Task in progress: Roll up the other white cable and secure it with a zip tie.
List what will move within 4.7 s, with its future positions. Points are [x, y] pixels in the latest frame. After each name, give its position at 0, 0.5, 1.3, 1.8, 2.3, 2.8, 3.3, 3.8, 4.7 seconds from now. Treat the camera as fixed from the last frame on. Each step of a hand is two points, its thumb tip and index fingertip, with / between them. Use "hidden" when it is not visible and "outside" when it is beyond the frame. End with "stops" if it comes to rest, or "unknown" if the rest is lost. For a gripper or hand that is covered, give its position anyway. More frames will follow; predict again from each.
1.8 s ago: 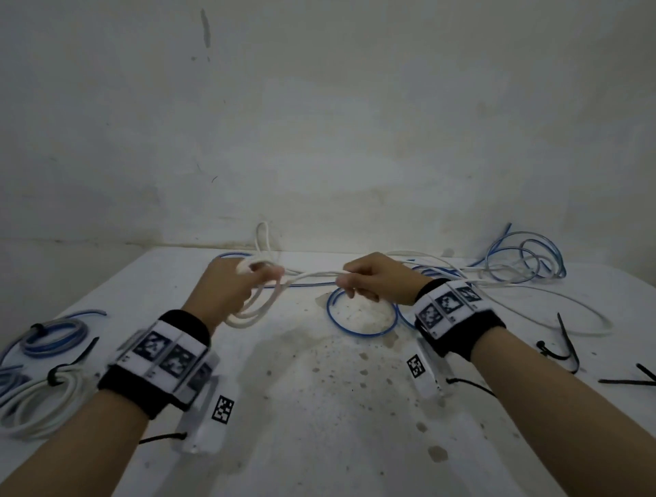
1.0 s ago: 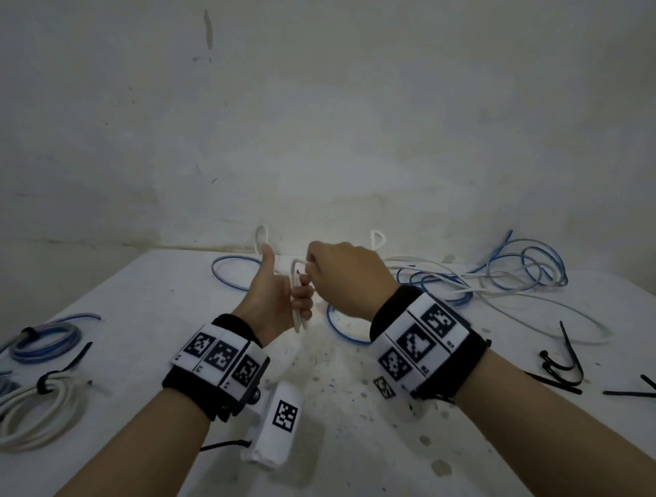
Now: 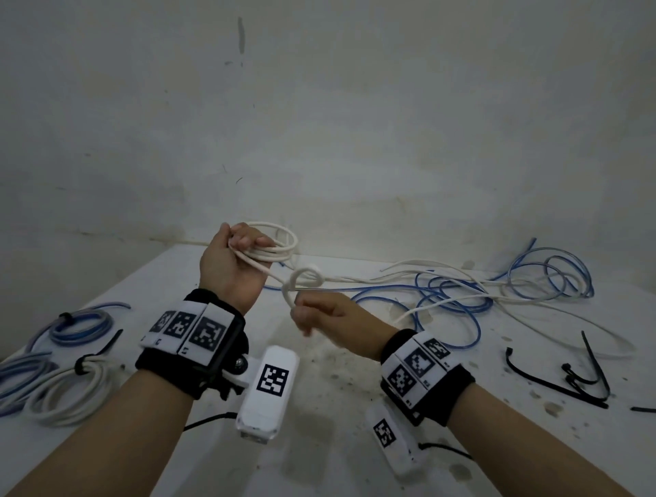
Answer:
white cable: [271, 251] [215, 255] [300, 298] [280, 255] [347, 314] [339, 304] [342, 256] [390, 313] [294, 253]
left hand: [223, 220]/[224, 237] [200, 229]/[206, 237] [264, 254]/[296, 280] [264, 231]/[276, 240] [340, 260]/[363, 315] [327, 255]/[359, 278] [320, 228]/[322, 236] [374, 256]/[393, 289] [289, 218]/[301, 236]
right hand: [294, 313]/[302, 330] [381, 266]/[407, 289] [319, 319]/[311, 319] [345, 345]/[370, 372] [378, 263]/[398, 276] [344, 292]/[345, 294] [393, 325]/[410, 344] [416, 245]/[439, 252] [387, 318]/[419, 328]

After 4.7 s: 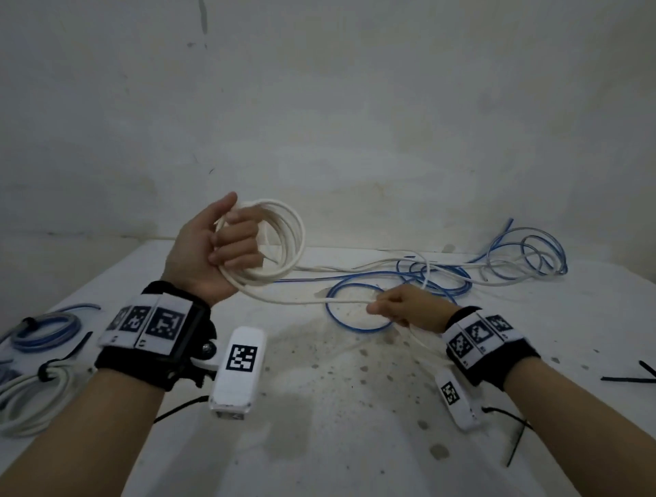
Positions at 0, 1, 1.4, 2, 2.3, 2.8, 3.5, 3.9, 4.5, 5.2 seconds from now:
white cable: [264, 243] [244, 265] [234, 290] [272, 305] [256, 278] [211, 260] [282, 292] [268, 269] [310, 319] [316, 332]
left hand: [256, 206]/[268, 224] [238, 221]/[231, 239] [233, 238]/[249, 261] [257, 236]/[294, 262] [240, 230]/[251, 253] [185, 204]/[211, 229] [232, 238]/[294, 276] [272, 207]/[262, 234] [328, 270]/[310, 294] [345, 257]/[312, 312]
right hand: [365, 304]/[397, 313] [291, 339]/[287, 351] [342, 303]/[383, 312] [267, 295]/[276, 301] [273, 312]/[283, 315] [366, 301]/[384, 317] [314, 234]/[291, 240] [291, 303]/[287, 317] [329, 299]/[317, 251] [323, 288]/[318, 277]

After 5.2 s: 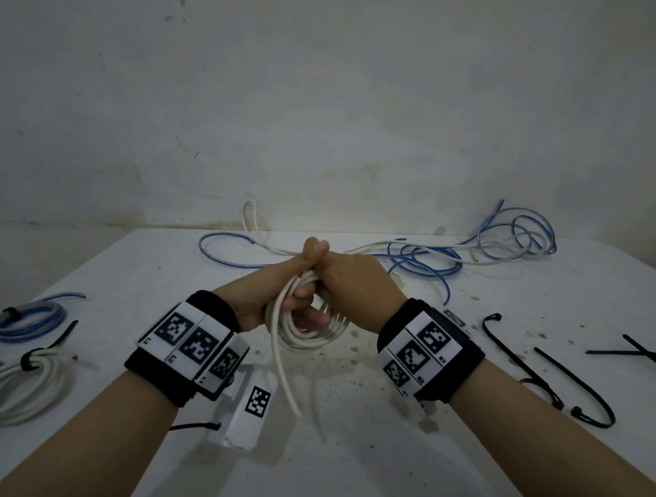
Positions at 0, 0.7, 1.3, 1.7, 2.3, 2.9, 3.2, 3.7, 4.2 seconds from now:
white cable: [303, 313] [319, 300] [313, 275] [251, 229] [256, 249] [284, 265] [279, 263] [299, 284] [323, 249]
left hand: [330, 235]/[298, 292] [327, 294]/[325, 290] [285, 224]/[292, 255] [191, 190]/[201, 226] [253, 215]/[279, 234] [272, 232]/[308, 246] [276, 223]/[258, 247] [292, 218]/[305, 251] [284, 201]/[302, 234]
right hand: [310, 269]/[305, 258] [338, 266]/[327, 239] [311, 247]/[324, 230] [327, 292]/[291, 275] [251, 288]/[252, 249] [265, 261]/[285, 275] [301, 244]/[286, 201] [316, 240]/[305, 223] [323, 233]/[324, 242]

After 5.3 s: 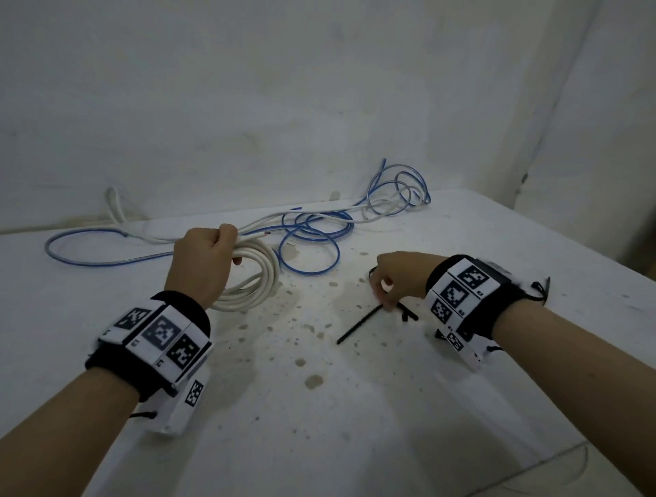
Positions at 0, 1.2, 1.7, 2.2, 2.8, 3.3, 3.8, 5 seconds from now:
white cable: [246, 275] [195, 273] [199, 274] [212, 280] [212, 283] [219, 285] [214, 285] [48, 314]
black zip tie: [373, 313] [190, 224] [192, 232] [208, 231] [201, 239] [211, 241] [213, 244] [33, 246]
left hand: [221, 223]/[234, 263] [170, 221]/[181, 221] [191, 220]/[205, 229] [214, 225]/[224, 232] [204, 227]/[219, 238] [220, 227]/[231, 249] [215, 227]/[229, 242] [114, 262]/[67, 240]
right hand: [383, 300]/[383, 296] [193, 235]/[194, 230] [210, 216]/[198, 177] [215, 227]/[215, 220] [217, 231]/[221, 231] [227, 226]/[228, 222] [213, 224]/[230, 230] [77, 190]/[79, 199]

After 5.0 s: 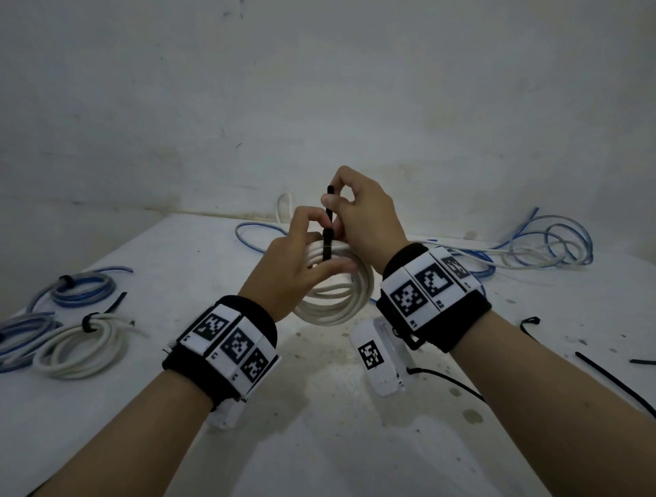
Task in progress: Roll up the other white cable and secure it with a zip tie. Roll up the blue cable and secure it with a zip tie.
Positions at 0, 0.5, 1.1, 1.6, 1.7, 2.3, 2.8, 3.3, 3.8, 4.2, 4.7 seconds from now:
white cable: [332, 284] [298, 287] [154, 255] [129, 279] [125, 285] [141, 282] stops
black zip tie: [328, 232] [302, 240] [162, 234] [139, 265] [139, 269] [147, 269] stops
blue cable: [453, 289] [453, 289] [453, 289] [453, 289] [453, 289] [453, 289] [393, 305] [322, 262] [330, 267] [335, 290] [336, 290]
left hand: [356, 255]/[330, 232] [332, 257]/[307, 234] [146, 265]/[122, 263] [131, 337]/[120, 313] [133, 337]/[124, 321] [260, 274]/[241, 271] [346, 270]/[336, 281] [268, 214]/[272, 212] [298, 188]/[304, 184] [299, 206]/[302, 203] [315, 213]/[323, 203]
right hand: [327, 195]/[330, 202] [303, 208]/[304, 218] [184, 237]/[186, 230] [144, 277]/[165, 263] [141, 288]/[169, 262] [325, 290]/[336, 271] [338, 305]/[345, 310] [395, 265]/[402, 284] [392, 262]/[400, 275] [383, 291]/[382, 314] [358, 242]/[342, 248]

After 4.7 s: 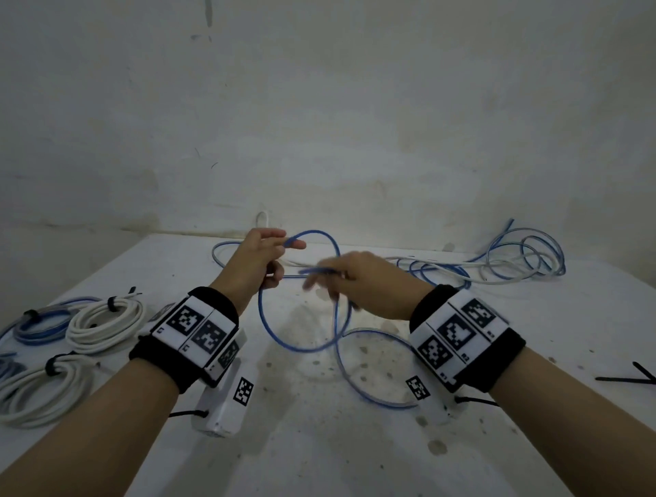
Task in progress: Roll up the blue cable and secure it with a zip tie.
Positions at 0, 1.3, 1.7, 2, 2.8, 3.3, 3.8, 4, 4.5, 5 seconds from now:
blue cable: [318, 305] [325, 284] [327, 266] [290, 201] [288, 286] [265, 283] [190, 211] [168, 199] [231, 230] [295, 296]
left hand: [279, 246]/[286, 236] [320, 243]/[320, 243] [301, 215]/[297, 233] [253, 150]/[260, 156] [293, 277]/[281, 300] [246, 239]/[245, 264] [150, 183]/[166, 187] [139, 177]/[158, 179] [257, 240]/[259, 246] [278, 259]/[286, 297]
right hand: [320, 276]/[306, 280] [321, 234]/[321, 246] [359, 229]/[350, 243] [340, 275]/[331, 281] [314, 304]/[304, 302] [330, 289]/[326, 297] [315, 300]/[308, 298] [314, 314]/[285, 282] [273, 287]/[240, 312] [332, 200]/[341, 190]

